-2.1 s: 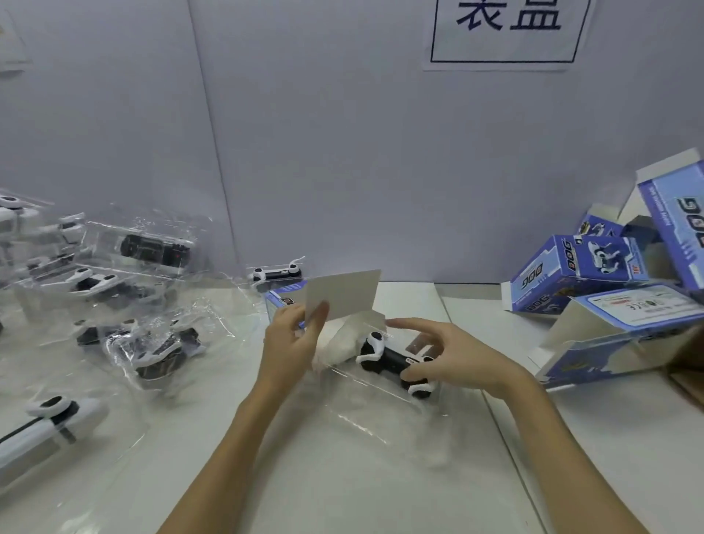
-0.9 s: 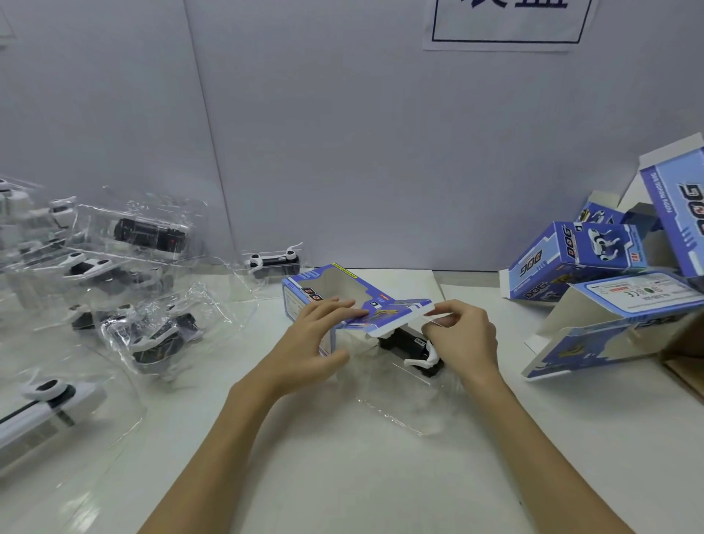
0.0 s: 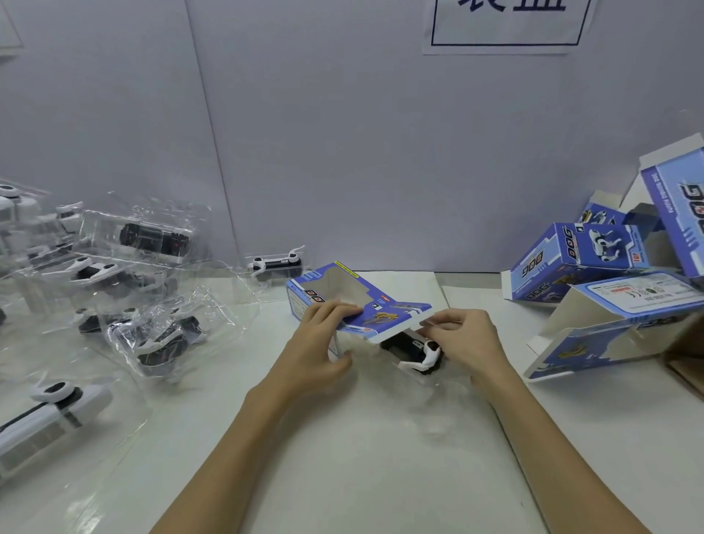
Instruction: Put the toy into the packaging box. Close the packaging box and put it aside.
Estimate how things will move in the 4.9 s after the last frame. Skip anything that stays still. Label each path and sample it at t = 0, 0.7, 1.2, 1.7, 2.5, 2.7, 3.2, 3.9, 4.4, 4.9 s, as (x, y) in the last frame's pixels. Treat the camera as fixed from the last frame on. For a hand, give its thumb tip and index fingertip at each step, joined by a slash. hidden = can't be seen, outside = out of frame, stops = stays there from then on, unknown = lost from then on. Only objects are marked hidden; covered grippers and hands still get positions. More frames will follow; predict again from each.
blue DOG packaging box: (347, 306) (361, 308) (378, 313) (388, 319) (395, 333) (397, 336) (356, 303) (340, 316) (339, 317) (333, 309)
robot dog toy in clear tray: (405, 350) (361, 304) (364, 295) (376, 267) (386, 283) hidden hidden hidden hidden hidden
left hand: (348, 352)/(360, 311) (370, 352)/(370, 308) (358, 332)/(360, 293) (360, 290)/(335, 240) (383, 287)/(360, 259) (383, 290)/(364, 260) (416, 340)/(345, 251) (396, 351)/(363, 262) (398, 346)/(371, 266) (395, 336)/(381, 269)
right hand: (422, 331)/(421, 326) (423, 323)/(407, 309) (409, 323)/(417, 307) (407, 279)/(419, 245) (431, 265)/(445, 231) (465, 265)/(429, 271) (403, 286)/(419, 285) (404, 289)/(401, 252) (401, 289)/(395, 252) (392, 291)/(385, 255)

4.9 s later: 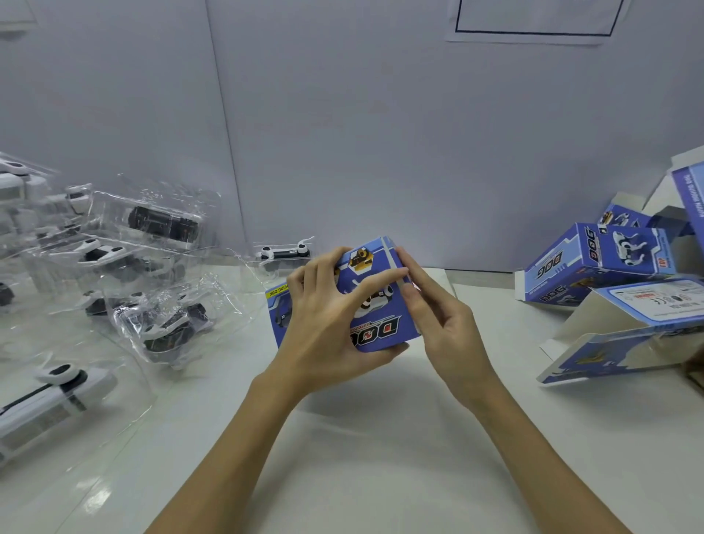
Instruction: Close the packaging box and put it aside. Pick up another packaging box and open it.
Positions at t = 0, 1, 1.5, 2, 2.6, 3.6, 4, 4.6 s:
blue DOG packaging box: (344, 303) (347, 309) (382, 307) (392, 277) (366, 293) hidden hidden hidden
robot dog toy in clear tray: hidden hidden hidden (388, 297) (367, 290) hidden hidden hidden
blue DOG packaging box: (629, 328) (629, 328) (629, 328) (629, 328) (629, 328) (653, 323) (530, 279) (380, 301)
left hand: (408, 334)/(396, 263) (406, 339)/(373, 251) (360, 315)/(344, 290) (335, 263)/(331, 250) (328, 275)/(338, 272) (307, 272)/(341, 292) (371, 341)/(376, 283) (352, 258)/(315, 236)
right hand: (407, 287)/(401, 249) (394, 301)/(400, 252) (456, 293)/(441, 272) (430, 287)/(458, 278) (425, 281)/(421, 278) (565, 324)/(561, 286) (541, 315)/(499, 271) (419, 285)/(444, 229)

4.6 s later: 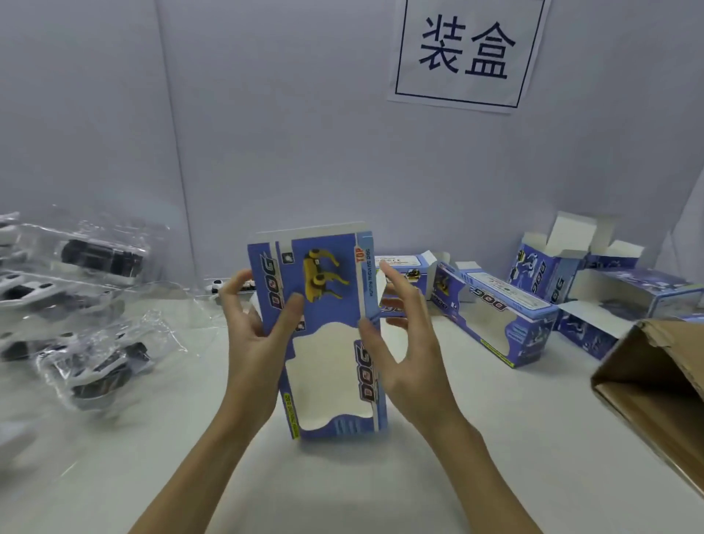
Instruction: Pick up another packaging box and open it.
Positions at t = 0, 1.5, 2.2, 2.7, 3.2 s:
blue DOG packaging box: (324, 336) (338, 364) (343, 361) (343, 368) (346, 368)
left hand: (300, 296)/(266, 273) (311, 308)/(311, 293) (321, 301)/(318, 295) (330, 316)/(322, 300) (310, 308)/(325, 297)
right hand: (363, 319)/(384, 267) (365, 316)/(360, 287) (371, 298)/(376, 282) (372, 305)/(376, 277) (325, 333)/(381, 274)

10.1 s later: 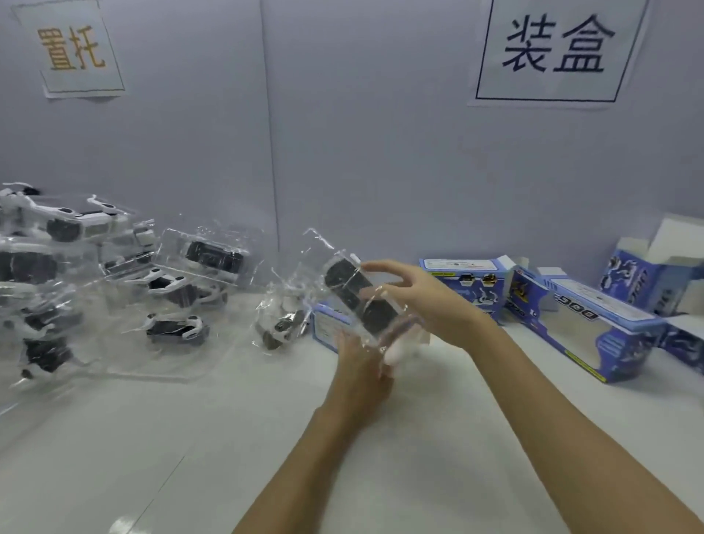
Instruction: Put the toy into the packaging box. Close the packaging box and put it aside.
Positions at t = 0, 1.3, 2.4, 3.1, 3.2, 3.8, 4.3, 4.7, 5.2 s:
blue DOG packaging box: (357, 330) (380, 324) (385, 327) (407, 328) (419, 306) (425, 365) stops
robot dog toy in clear tray: (360, 297) (447, 366) (422, 360) (418, 341) (419, 319) (424, 312) (426, 318) stops
left hand: (398, 355)/(401, 319) (372, 374)/(401, 315) (389, 371)/(417, 317) (398, 338)/(403, 301) (407, 329)/(381, 288) (404, 316)/(398, 281) (404, 310)/(408, 288) (408, 310)/(408, 315) (400, 298)/(413, 312)
right hand: (366, 292)/(357, 270) (443, 365)/(448, 329) (425, 329)/(439, 318) (432, 338)/(449, 343) (451, 309)/(458, 318) (459, 304)/(443, 287) (457, 309)/(452, 294) (463, 303)/(459, 321) (461, 308)/(454, 316)

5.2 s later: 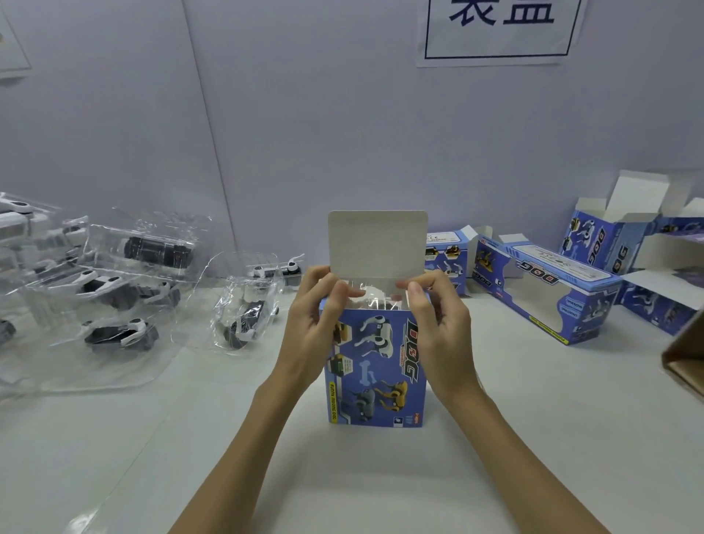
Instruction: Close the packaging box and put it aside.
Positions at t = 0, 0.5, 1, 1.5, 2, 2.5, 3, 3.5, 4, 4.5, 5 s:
blue DOG packaging box: (376, 350) (375, 352) (380, 343) (364, 305) (335, 328) (333, 325) (328, 327) (320, 315) (318, 314) (375, 329) (370, 321)
robot dog toy in clear tray: (376, 298) hidden hidden hidden hidden hidden hidden hidden hidden hidden (373, 322)
left hand: (343, 280)/(362, 293) (336, 288)/(334, 276) (369, 309)/(339, 266) (400, 347)/(339, 264) (397, 366)/(360, 271) (393, 361)/(352, 268) (391, 360)/(357, 269) (381, 338)/(341, 256) (381, 330)/(355, 268) (364, 337)/(343, 305) (312, 281)/(330, 288)
right hand: (411, 284)/(405, 294) (433, 289)/(401, 282) (403, 287)/(398, 276) (406, 283)/(408, 268) (383, 302)/(385, 265) (384, 301)/(386, 262) (381, 295)/(376, 259) (374, 306)/(369, 268) (356, 322)/(367, 269) (440, 281)/(413, 277) (434, 280)/(420, 304)

